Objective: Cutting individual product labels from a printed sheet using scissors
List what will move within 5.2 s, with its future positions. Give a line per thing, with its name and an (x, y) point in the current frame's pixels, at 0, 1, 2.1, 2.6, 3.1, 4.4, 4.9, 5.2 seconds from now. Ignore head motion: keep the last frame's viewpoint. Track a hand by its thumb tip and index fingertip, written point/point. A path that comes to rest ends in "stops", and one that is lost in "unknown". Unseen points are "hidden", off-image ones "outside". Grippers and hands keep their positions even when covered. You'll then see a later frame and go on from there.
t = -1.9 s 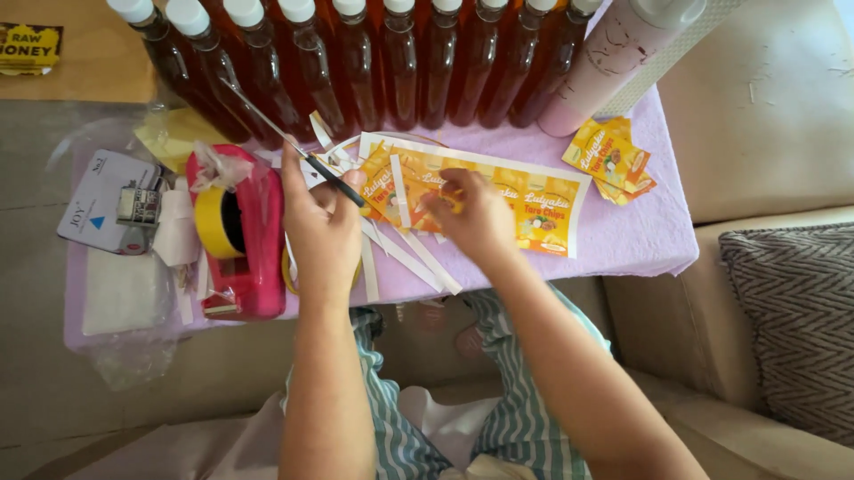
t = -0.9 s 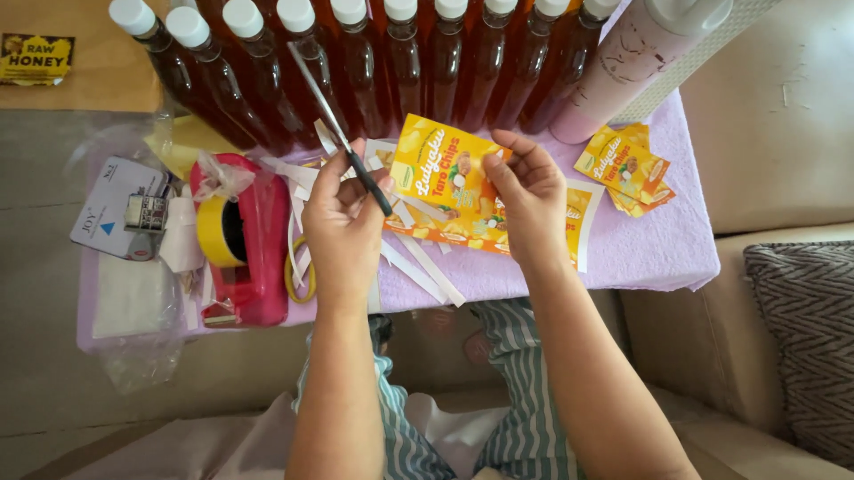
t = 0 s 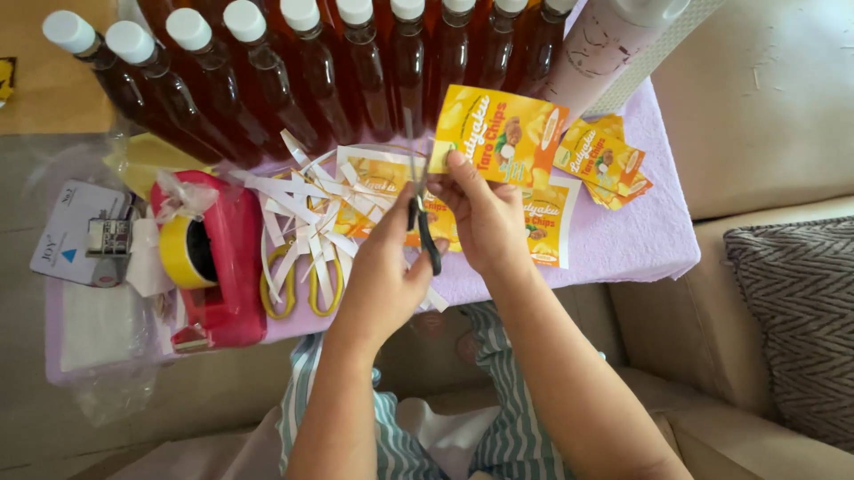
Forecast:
black-handled scissors: (418, 203) (425, 204) (425, 204) (421, 201) (415, 202) (384, 188) (392, 188) (375, 185)
single yellow taro chips label: (498, 137) (497, 139) (501, 139) (485, 143) (472, 151) (522, 144) (640, 155) (605, 167)
left hand: (448, 241)/(411, 182) (436, 247)/(414, 197) (433, 244)/(417, 198) (438, 240)/(420, 193) (434, 238)/(415, 192) (425, 223)/(381, 182) (432, 224)/(389, 180) (415, 219)/(371, 178)
right hand: (453, 159)/(450, 159) (453, 165)/(454, 156) (453, 164)/(455, 154) (444, 167)/(446, 160) (437, 176)/(440, 162) (475, 156)/(469, 168) (592, 151)/(579, 152) (556, 149)/(537, 148)

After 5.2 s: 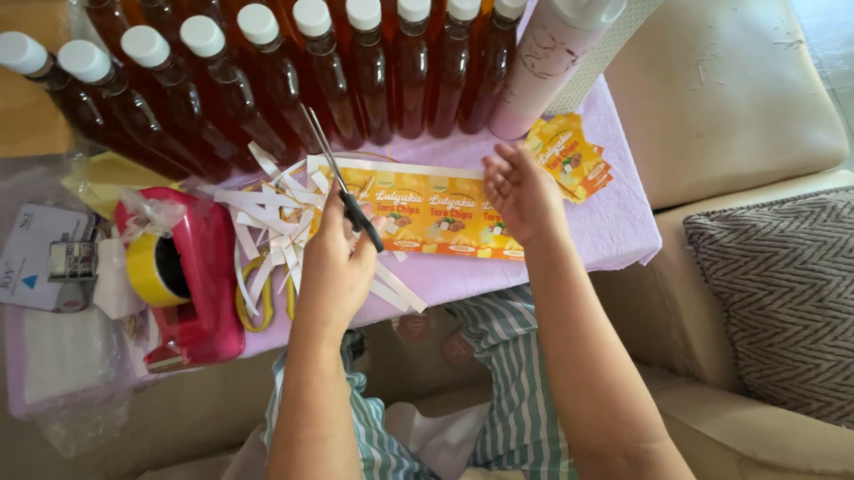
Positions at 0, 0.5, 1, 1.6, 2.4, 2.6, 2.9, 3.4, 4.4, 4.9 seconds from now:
black-handled scissors: (343, 192) (300, 192) (288, 189) (331, 184) (287, 190) (295, 191) (410, 226) (430, 221) stops
printed sheet of taro chips labels: (427, 213) (414, 220) (358, 142) (523, 78) (440, 87) (511, 110) (582, 124) (594, 127) (569, 132) (576, 132)
left hand: (384, 222)/(339, 185) (348, 218)/(299, 186) (339, 210)/(286, 179) (375, 212)/(344, 167) (343, 214)/(307, 171) (356, 218)/(328, 176) (439, 274)/(418, 208) (452, 262)/(419, 203) (442, 257)/(414, 204) (438, 258)/(416, 211)
right hand: (518, 149)/(501, 149) (459, 200)/(454, 177) (502, 158)/(505, 148) (535, 155)/(542, 153) (444, 175)/(444, 162) (482, 157)/(476, 151) (484, 153)/(488, 142) (473, 153)/(478, 140) (468, 150)/(469, 138) (468, 152)/(470, 139)

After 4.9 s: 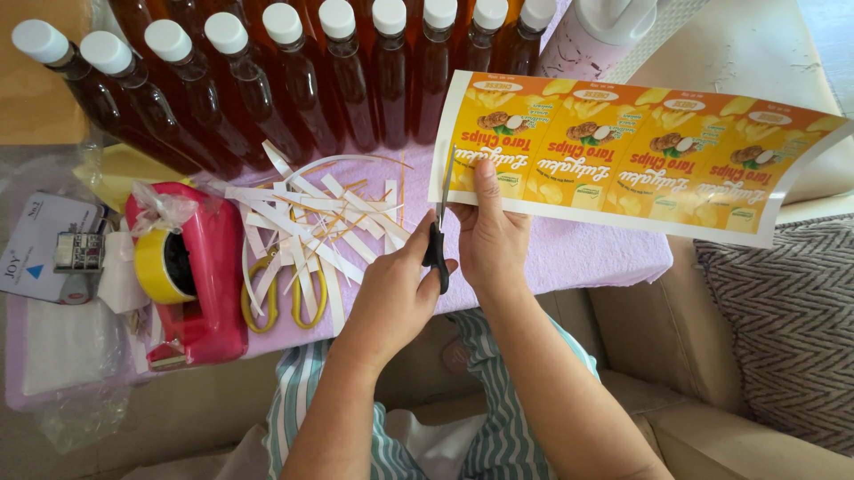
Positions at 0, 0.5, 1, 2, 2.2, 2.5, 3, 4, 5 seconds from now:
black-handled scissors: (438, 227) (438, 227) (438, 224) (428, 226) (429, 226) (428, 228) (417, 234) (412, 236) (407, 228)
printed sheet of taro chips labels: (627, 153) (628, 154) (625, 150) (601, 155) (602, 154) (604, 155) (607, 170) (582, 171) (570, 171)
left hand: (450, 266)/(429, 218) (451, 266)/(432, 218) (452, 264)/(437, 216) (442, 251)/(424, 214) (439, 252)/(422, 210) (441, 253)/(424, 208) (435, 249)/(405, 195) (428, 246)/(388, 180) (425, 238)/(383, 167)
right hand: (487, 161)/(489, 148) (487, 160)/(488, 147) (487, 160)/(487, 149) (464, 171)/(474, 154) (465, 173)/(475, 156) (462, 172)/(474, 157) (441, 183)/(457, 165) (427, 191)/(439, 171) (420, 193)/(432, 175)

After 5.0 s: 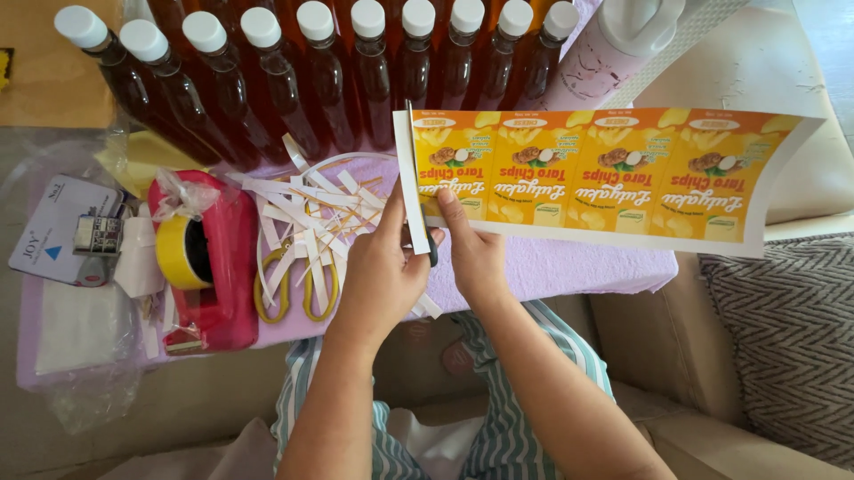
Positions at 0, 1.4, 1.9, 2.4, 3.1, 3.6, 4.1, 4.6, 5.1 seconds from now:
black-handled scissors: (427, 224) (376, 179) (423, 214) (469, 227) (466, 225) (463, 225) (461, 226) stops
printed sheet of taro chips labels: (587, 176) (572, 163) (612, 144) (572, 147) (575, 147) (576, 149) (578, 152) (582, 151) (556, 160)
left hand: (445, 235)/(406, 164) (414, 202)/(375, 159) (463, 249)/(430, 194) (480, 265)/(462, 206) (478, 262)/(460, 203) (472, 264)/(457, 211) (469, 265)/(459, 214) (469, 265)/(461, 215) (470, 259)/(457, 227)
right hand: (439, 191)/(451, 175) (430, 197)/(442, 183) (546, 155)/(543, 156) (511, 172)/(517, 157) (513, 167)/(512, 151) (511, 165)/(513, 149) (511, 165)/(514, 149) (513, 164)/(514, 149) (492, 180)/(501, 166)

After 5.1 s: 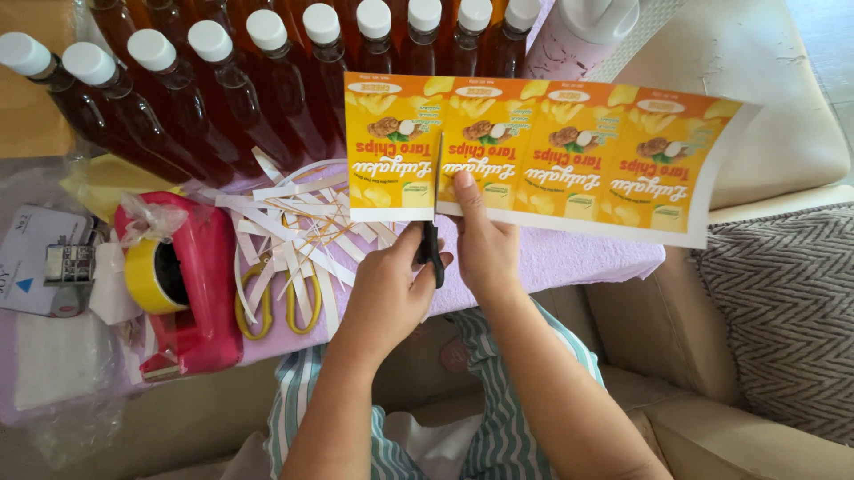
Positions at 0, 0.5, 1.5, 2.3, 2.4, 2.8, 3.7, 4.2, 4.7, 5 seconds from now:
black-handled scissors: (432, 227) (430, 227) (425, 240) (420, 241) (421, 241) (423, 249) (406, 209) (439, 229) stops
printed sheet of taro chips labels: (528, 155) (526, 156) (512, 171) (509, 169) (510, 168) (503, 176) (539, 171) (587, 154) (580, 155) (579, 153)
yellow taro chips label with white edge: hidden hidden hidden hidden hidden hidden (358, 185) (348, 225) stops
left hand: (448, 261)/(434, 229) (442, 260)/(429, 239) (440, 243)/(429, 224) (431, 241)/(422, 221) (431, 238)/(423, 219) (429, 235)/(419, 212) (429, 232)/(407, 177) (453, 275)/(433, 201) stops
right hand: (465, 179)/(474, 164) (461, 174)/(470, 157) (440, 191)/(451, 177) (436, 187)/(443, 172) (436, 187)/(443, 172) (429, 191)/(436, 177) (426, 197)/(431, 194) (475, 166)/(484, 152) stops

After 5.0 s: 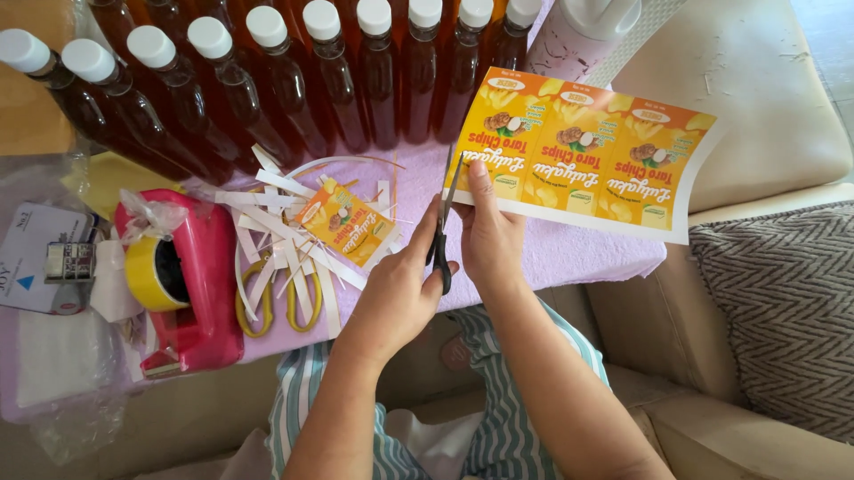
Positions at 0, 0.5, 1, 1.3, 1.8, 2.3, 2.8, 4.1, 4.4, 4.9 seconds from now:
black-handled scissors: (440, 227) (441, 227) (438, 227) (437, 227) (437, 227) (424, 221) (421, 220) (408, 215) (408, 215) (397, 213)
printed sheet of taro chips labels: (579, 151) (580, 151) (581, 151) (585, 153) (585, 150) (567, 162) (563, 164) (544, 169) (544, 168) (532, 170)
left hand: (452, 271)/(438, 200) (452, 270)/(438, 200) (451, 270)/(438, 199) (447, 269)/(437, 201) (444, 269)/(439, 200) (438, 255)/(418, 190) (433, 256)/(413, 193) (425, 248)/(399, 180) (425, 248)/(397, 179) (420, 245)/(387, 172)
right hand: (477, 165)/(481, 152) (478, 164)/(481, 152) (478, 164)/(483, 152) (478, 163)/(483, 150) (477, 157)/(484, 146) (446, 177)/(460, 164) (442, 181)/(454, 166) (421, 186)/(430, 175) (422, 189)/(429, 177) (414, 195)/(420, 185)

